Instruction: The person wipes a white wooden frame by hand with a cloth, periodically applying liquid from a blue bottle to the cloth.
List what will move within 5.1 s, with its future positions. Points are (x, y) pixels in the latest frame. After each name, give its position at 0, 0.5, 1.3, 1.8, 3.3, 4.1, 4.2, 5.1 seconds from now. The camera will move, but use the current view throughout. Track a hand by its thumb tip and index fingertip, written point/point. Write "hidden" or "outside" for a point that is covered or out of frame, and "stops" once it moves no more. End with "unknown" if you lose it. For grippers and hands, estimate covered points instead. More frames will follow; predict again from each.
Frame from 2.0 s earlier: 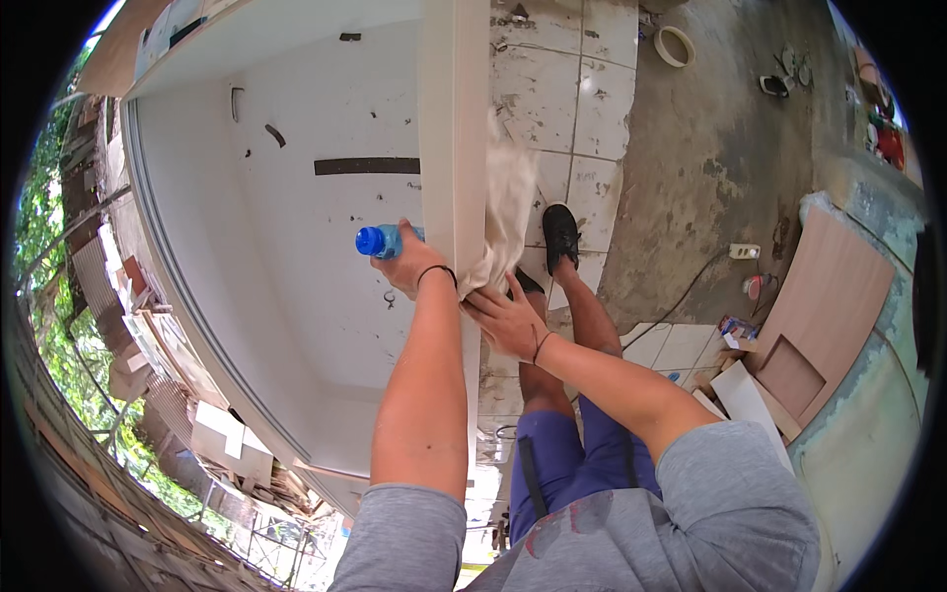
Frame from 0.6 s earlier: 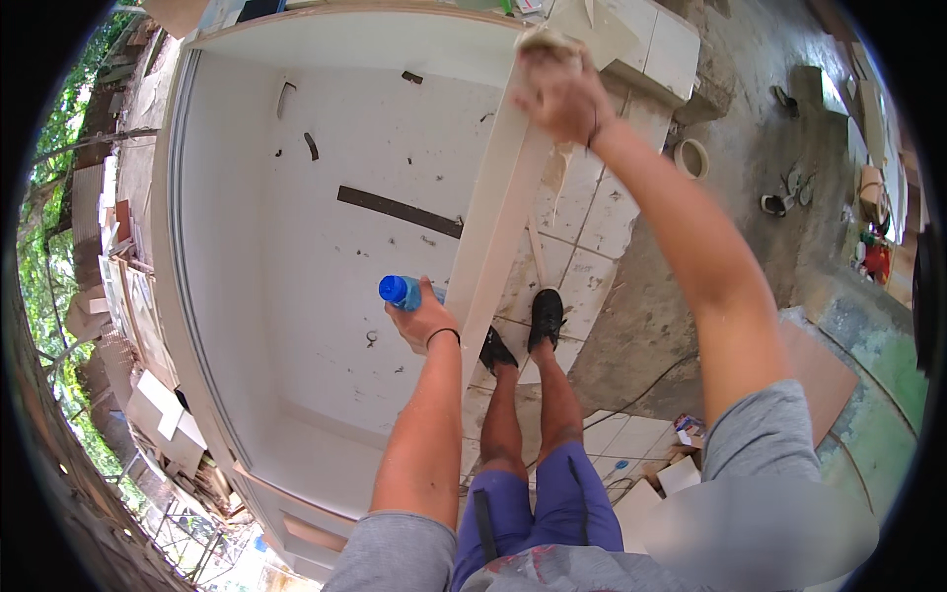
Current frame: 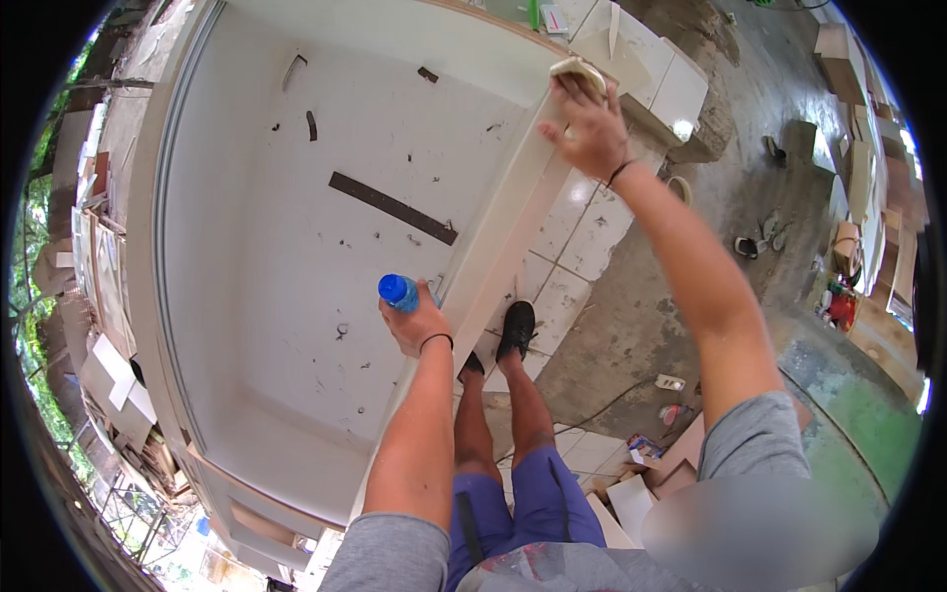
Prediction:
blue plastic bottle: (402, 295) (398, 299) (397, 290) (423, 520) (539, 522) (444, 568) (442, 568) (431, 588)
cream cloth: (580, 81) (536, 141) (531, 142) (455, 316) (366, 480) (335, 525) (336, 522) (333, 517)
left hand: (421, 283)/(387, 295) (415, 287)/(380, 298) (410, 271)/(375, 291) (419, 520)/(418, 526) (536, 523)/(542, 522) (439, 571)/(450, 568) (437, 571)/(448, 567) outside/(437, 587)
right hand: (538, 136)/(546, 98) (508, 196)/(510, 148) (516, 176)/(506, 136) (467, 345)/(432, 321) (366, 484)/(348, 484) (334, 527)/(322, 524) (337, 525)/(324, 522) (345, 520)/(320, 510)

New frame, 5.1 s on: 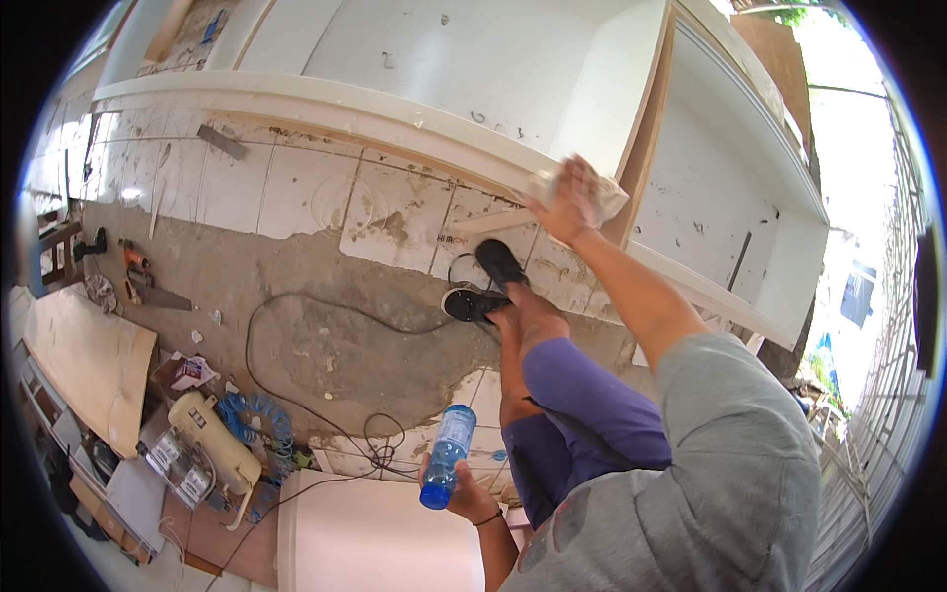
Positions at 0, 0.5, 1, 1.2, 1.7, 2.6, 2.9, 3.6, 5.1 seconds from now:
blue plastic bottle: (447, 454) (359, 411) (283, 327) (280, 296) (338, 139) (447, 157) (457, 161) (458, 107) (386, 95)
cream cloth: (580, 192) (584, 205) (536, 198) (582, 225) (436, 188) (505, 254) (512, 274) (533, 221) (574, 206)
left hand: (459, 461)/(425, 458) (366, 423)/(330, 410) (287, 340)/(246, 316) (289, 297)/(250, 268) (360, 176)/(382, 138) (454, 213)/(473, 179) (464, 210)/(481, 176) (460, 133)/(482, 99) (405, 101)/(381, 75)
right hand: (520, 199)/(558, 154) (536, 211)/(590, 181) (504, 221)/(529, 177) (561, 239)/(575, 211) (432, 209)/(451, 163) (506, 270)/(520, 255) (504, 287)/(519, 273) (539, 224)/(542, 219) (522, 178)/(563, 201)

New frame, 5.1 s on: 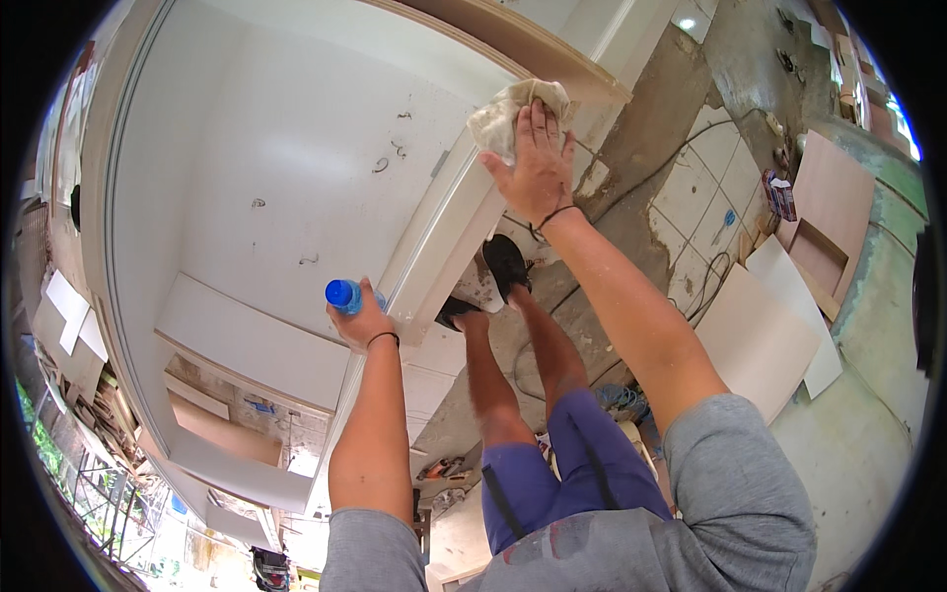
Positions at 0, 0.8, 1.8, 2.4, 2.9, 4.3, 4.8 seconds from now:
blue plastic bottle: (354, 299) (345, 302) (344, 299) (348, 296) (351, 294) (550, 427) (554, 403)
cream cloth: (516, 120) (469, 182) (529, 141) (511, 172) (542, 142) (408, 333) (383, 359)
left hand: (361, 283)/(330, 301) (361, 284)/(332, 299) (357, 282)/(329, 296) (359, 279)/(332, 293) (367, 278)/(336, 291) (568, 422)/(539, 432) (576, 406)/(547, 410)
right hand: (470, 184)/(507, 131) (451, 223)/(482, 171) (490, 176)/(518, 133) (484, 202)/(512, 155) (523, 183)/(523, 148) (458, 339)/(409, 335) (433, 373)/(383, 370)

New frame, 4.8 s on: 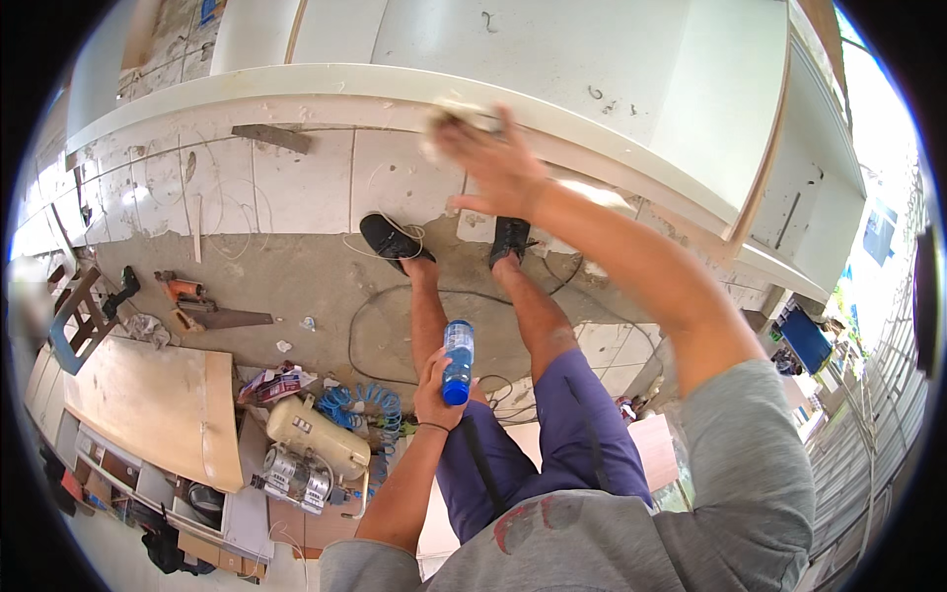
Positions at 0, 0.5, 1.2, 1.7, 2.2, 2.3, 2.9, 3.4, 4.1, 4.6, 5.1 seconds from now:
cream cloth: (463, 130) (531, 157) (397, 118) (595, 181) (573, 163) (635, 187) (603, 172) (597, 176) (591, 169) (604, 173) (613, 175)
right hand: (456, 201)/(441, 134) (518, 212)/(519, 145) (390, 190)/(382, 124) (569, 213)/(597, 166) (567, 192)/(607, 131) (608, 206)/(651, 153) (592, 213)/(630, 157) (581, 215)/(604, 152) (581, 208)/(617, 135) (626, 173)/(631, 147) (625, 143)/(622, 146)

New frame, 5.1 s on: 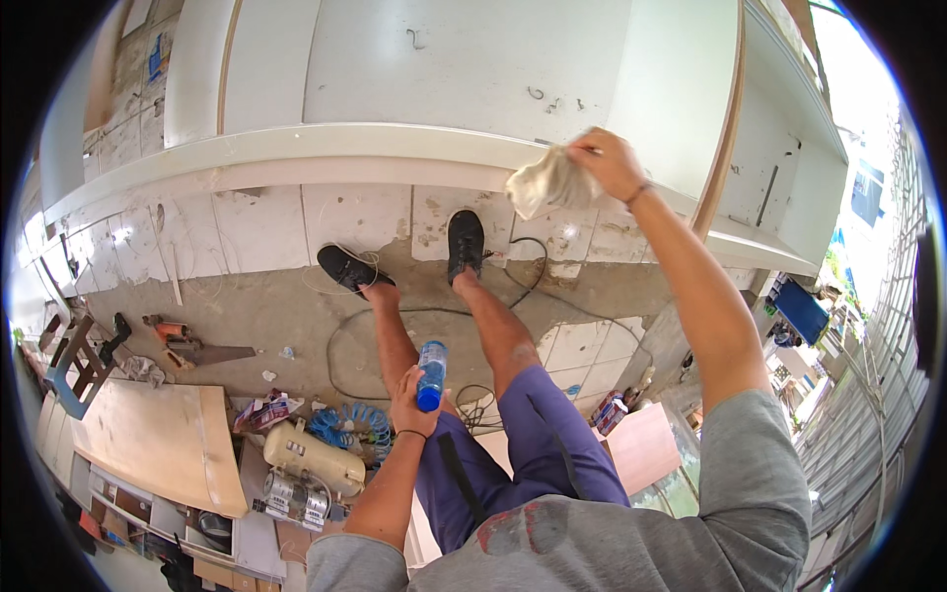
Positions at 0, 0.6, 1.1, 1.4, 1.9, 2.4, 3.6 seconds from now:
blue plastic bottle: (431, 374) (430, 374) (450, 368) (450, 364) (459, 358) (477, 352) (478, 348)
cream cloth: (550, 182) (508, 175) (522, 176) (544, 179) (568, 159) (585, 124) (541, 141)
left hand: (445, 393)/(421, 370) (445, 391)/(418, 369) (467, 391)/(439, 369) (470, 385)/(440, 363) (481, 375)/(447, 356) (498, 367)/(466, 350) (499, 362)/(466, 346)
right hand: (560, 147)/(558, 150) (517, 146)/(522, 145) (534, 160)/(546, 141) (553, 166)/(564, 146) (630, 139)/(620, 135) (567, 191)/(568, 150) (470, 200)/(484, 121)

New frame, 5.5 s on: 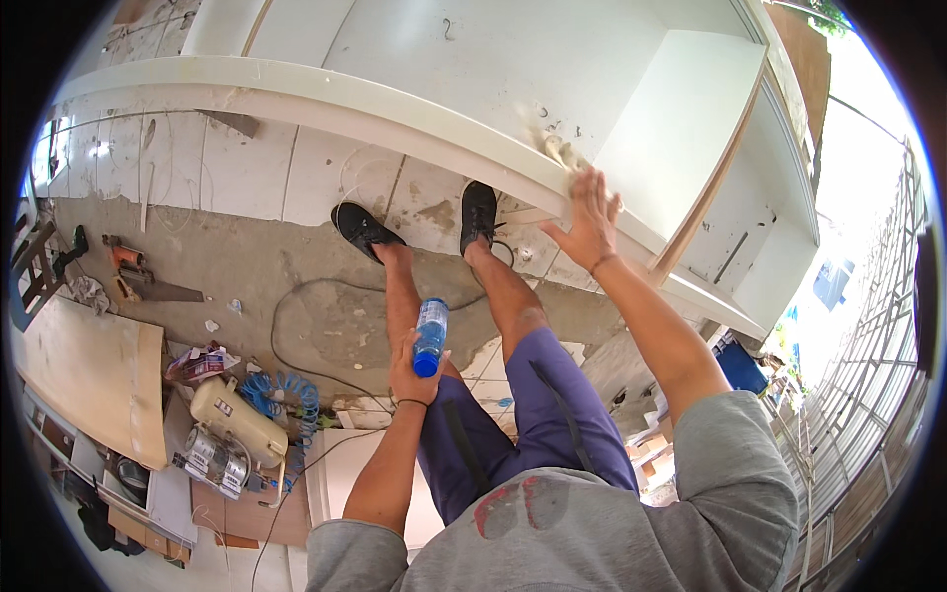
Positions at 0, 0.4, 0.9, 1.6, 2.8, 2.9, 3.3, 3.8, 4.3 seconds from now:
blue plastic bottle: (429, 336) (428, 334) (441, 332) (415, 331) (416, 237) (417, 238) (424, 225) (404, 296) (434, 291)
cream cloth: (562, 154) (583, 171) hidden hidden (414, 103) (421, 104) (425, 100) (369, 84) (380, 52)
left hand: (446, 356)/(417, 334) (446, 350)/(414, 330) (460, 349)/(429, 329) (432, 347)/(403, 330) (451, 214)/(409, 174) (454, 212)/(412, 174) (458, 204)/(416, 174) (431, 309)/(397, 288) (452, 311)/(426, 290)
right hand: (521, 216)/(555, 155) (569, 245)/(598, 188) (240, 121)/(237, 43) (201, 97)/(203, 27) (469, 100)/(446, 109) (472, 103)/(448, 112) (479, 101)/(452, 108) (377, 164)/(363, 116) (376, 131)/(380, 61)

